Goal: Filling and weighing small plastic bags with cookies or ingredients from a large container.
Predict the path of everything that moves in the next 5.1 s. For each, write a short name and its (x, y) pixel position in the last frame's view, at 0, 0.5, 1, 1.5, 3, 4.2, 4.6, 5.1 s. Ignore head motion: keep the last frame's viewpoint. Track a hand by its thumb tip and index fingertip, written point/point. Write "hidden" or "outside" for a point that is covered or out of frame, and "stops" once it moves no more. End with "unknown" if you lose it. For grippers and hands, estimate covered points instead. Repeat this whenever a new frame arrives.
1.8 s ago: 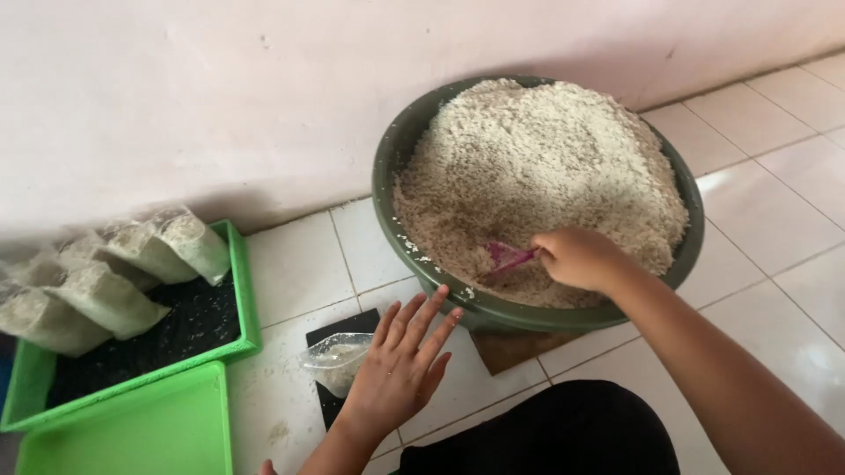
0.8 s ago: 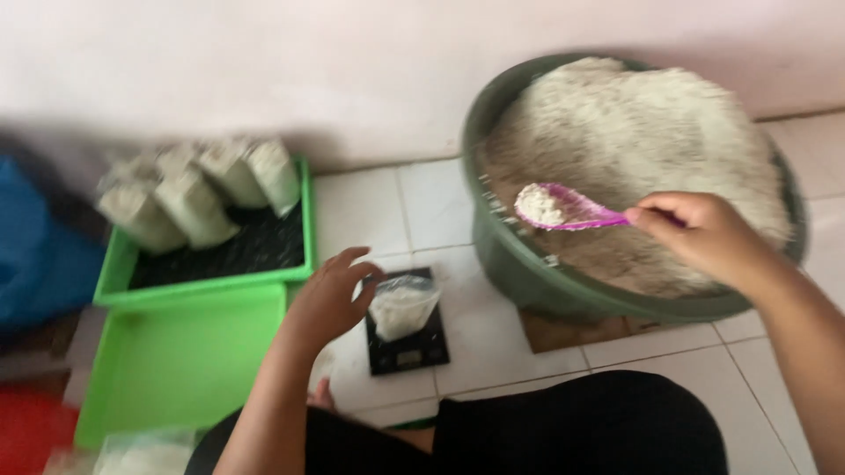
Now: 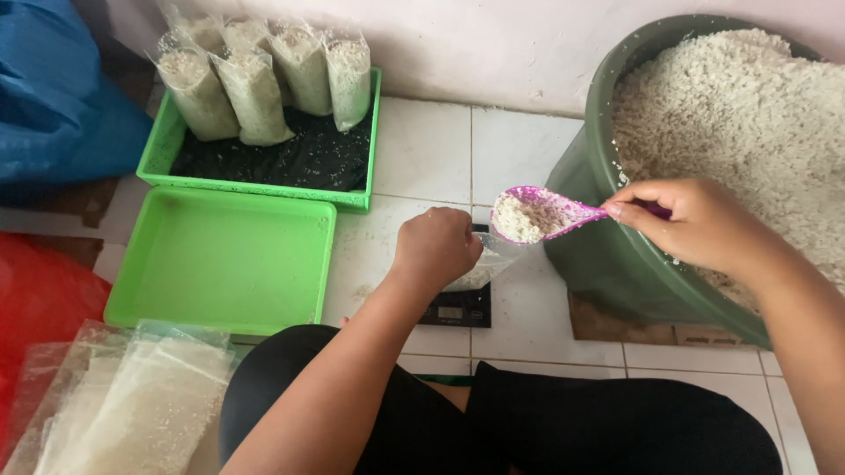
pink plastic scoop: (560, 214) (547, 220) (537, 218) (620, 186) outside outside (731, 194) (692, 224)
small clear plastic bag of grains: (481, 264) (485, 261) (480, 262) (480, 258) (676, 225) (726, 186) (673, 194) (672, 191)
left hand: (468, 240)/(458, 246) (469, 249)/(463, 241) (469, 247)/(466, 237) (483, 284)/(429, 230) (652, 255)/(672, 167) (740, 235)/(693, 112) (680, 255)/(633, 142) (681, 239)/(644, 144)
right hand: (618, 213)/(609, 215) (605, 220)/(592, 215) (592, 215)/(583, 215) (690, 203)/(675, 197) outside outside (756, 219)/(752, 217) (736, 241)/(722, 248)

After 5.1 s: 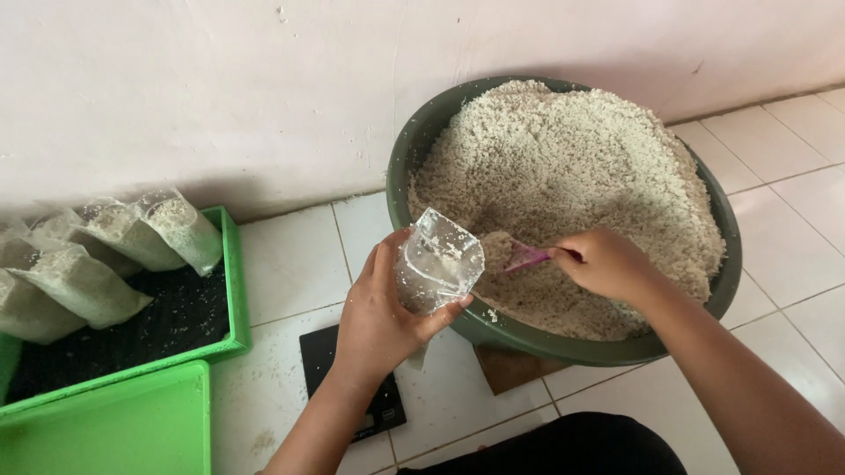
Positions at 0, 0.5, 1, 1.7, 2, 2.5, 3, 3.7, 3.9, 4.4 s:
pink plastic scoop: (520, 255) (572, 220) (495, 264) (565, 221) (515, 271) stops
small clear plastic bag of grains: (436, 272) (460, 291) (458, 287) (437, 298) (369, 331) (359, 340) (353, 353) stops
left hand: (469, 305)/(408, 232) (492, 325)/(435, 248) (481, 322)/(421, 241) (473, 328)/(401, 249) (401, 357)/(347, 276) (378, 361)/(340, 316) (364, 393)/(335, 340) (324, 391)/(311, 335) (311, 368)/(310, 330) (308, 349)/(316, 331)
right hand: (561, 256)/(556, 264) (635, 224)/(623, 225) (553, 255)/(562, 262) (626, 226)/(638, 258) (539, 264)/(542, 269) (380, 369)/(364, 320) (385, 351)/(382, 349) (392, 351)/(380, 339) (391, 351)/(381, 342) (390, 347)/(385, 346)

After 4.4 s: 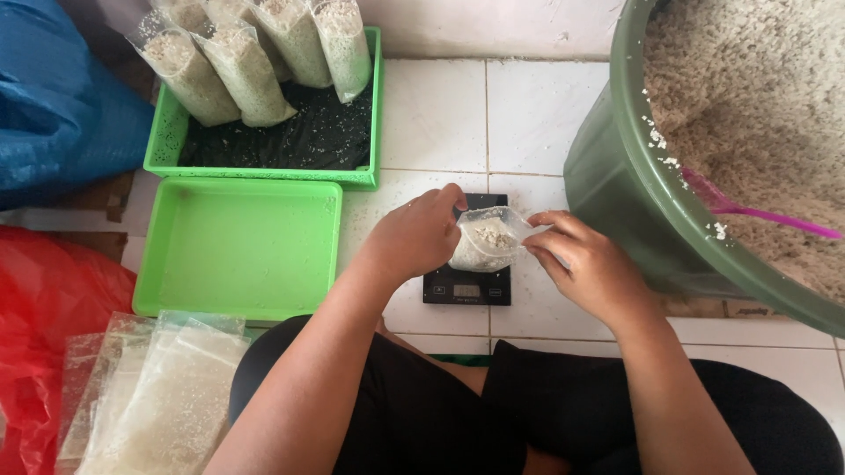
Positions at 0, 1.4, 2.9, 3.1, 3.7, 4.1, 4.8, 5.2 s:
small clear plastic bag of grains: (486, 241) (464, 200) (461, 140) (460, 151) (470, 159) (477, 245) (498, 266) (498, 266)
left hand: (450, 223)/(457, 207) (442, 168)/(438, 174) (438, 105)/(437, 117) (449, 101)/(428, 101) (463, 127)/(458, 131) (471, 208)/(466, 213) (485, 221)/(472, 217) (481, 206)/(475, 207)
right hand: (535, 250)/(530, 247) (519, 188)/(514, 193) (496, 130)/(492, 131) (495, 147)/(489, 135) (514, 153)/(513, 157) (532, 247)/(529, 247) (533, 286)/(535, 271) (533, 276)/(535, 265)

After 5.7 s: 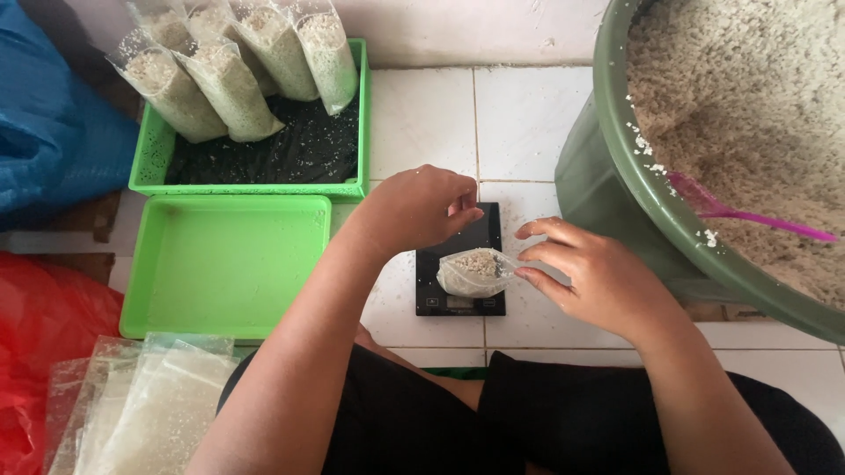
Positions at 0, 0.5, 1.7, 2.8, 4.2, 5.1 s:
pink plastic scoop: (729, 212) (729, 212) outside (756, 214) (744, 211) (727, 224)
left hand: (468, 214)/(464, 215) (561, 230)/(574, 223) (637, 248)/(652, 165) (557, 271)/(586, 219) (448, 254)/(462, 238) (573, 275)/(621, 217)
right hand: (527, 276)/(528, 269) (812, 224)/(821, 210) outside (821, 225)/(809, 233) (812, 238)/(787, 231) (794, 243)/(770, 246)

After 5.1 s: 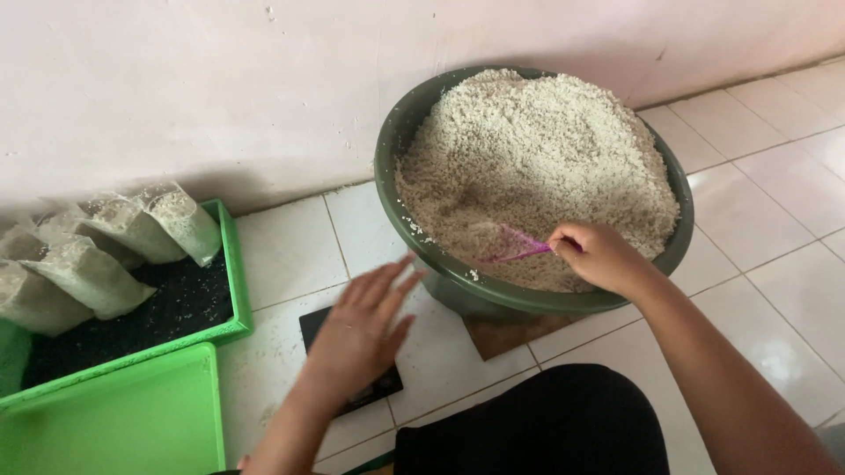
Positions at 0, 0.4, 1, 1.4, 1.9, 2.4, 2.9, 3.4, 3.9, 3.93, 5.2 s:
pink plastic scoop: (520, 245) (527, 222) (407, 287) (380, 303) (369, 309) (362, 316) (370, 310) (394, 295) (390, 297) (389, 297) (518, 233)
small clear plastic bag of grains: (323, 359) (323, 359) (294, 378) (299, 369) (308, 365) (318, 357) (324, 353) (330, 346) stops
left hand: (412, 319)/(421, 267) (309, 364)/(315, 336) (329, 336)/(324, 346) (328, 353)/(327, 333) (329, 349)/(325, 334) (331, 351)/(323, 326) (333, 346)/(324, 333) (335, 336)/(324, 318) (334, 328)/(323, 313) (333, 327)/(323, 311) (440, 297)/(442, 252)
right hand: (558, 245)/(551, 252) (575, 231)/(566, 229) (457, 282)/(448, 280) (426, 296)/(419, 291) (411, 295)/(405, 290) (406, 304)/(391, 296) (418, 312)/(402, 298) (442, 316)/(437, 306) (440, 316)/(434, 308) (438, 315)/(433, 308) (555, 231)/(555, 245)

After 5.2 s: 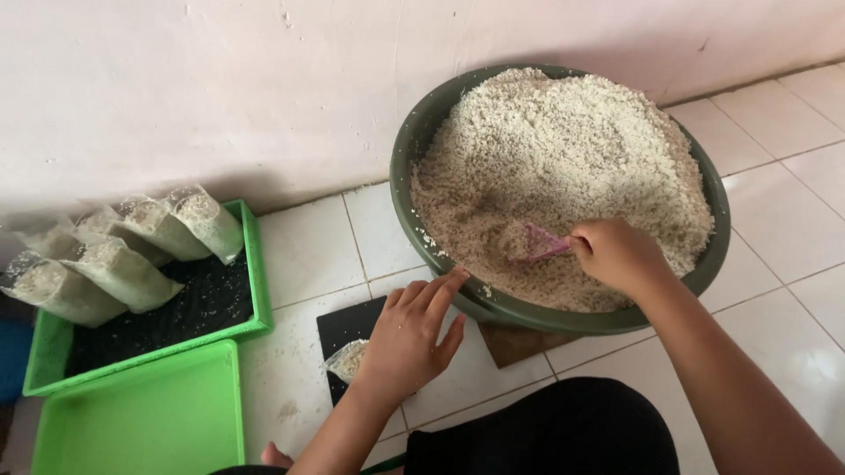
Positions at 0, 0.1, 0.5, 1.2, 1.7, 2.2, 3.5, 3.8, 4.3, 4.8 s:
pink plastic scoop: (541, 244) (544, 243) (548, 239) (424, 297) (389, 322) (385, 316) (396, 318) (399, 316) (476, 255) (515, 224)
left hand: (459, 317)/(461, 271) (460, 320)/(460, 273) (454, 338)/(458, 267) (334, 368)/(337, 361) (339, 360)/(342, 358) (341, 357)/(339, 343) (347, 352)/(351, 348) (352, 351)/(352, 345) (360, 359)/(352, 320) (446, 309)/(460, 267)
right hand: (581, 244)/(581, 258) (586, 244)/(594, 263) (586, 247)/(586, 246) (473, 293)/(470, 284) (431, 311)/(431, 311) (425, 306)/(423, 300) (441, 324)/(436, 321) (444, 323)/(439, 320) (525, 289)/(527, 285) (551, 225)/(546, 228)

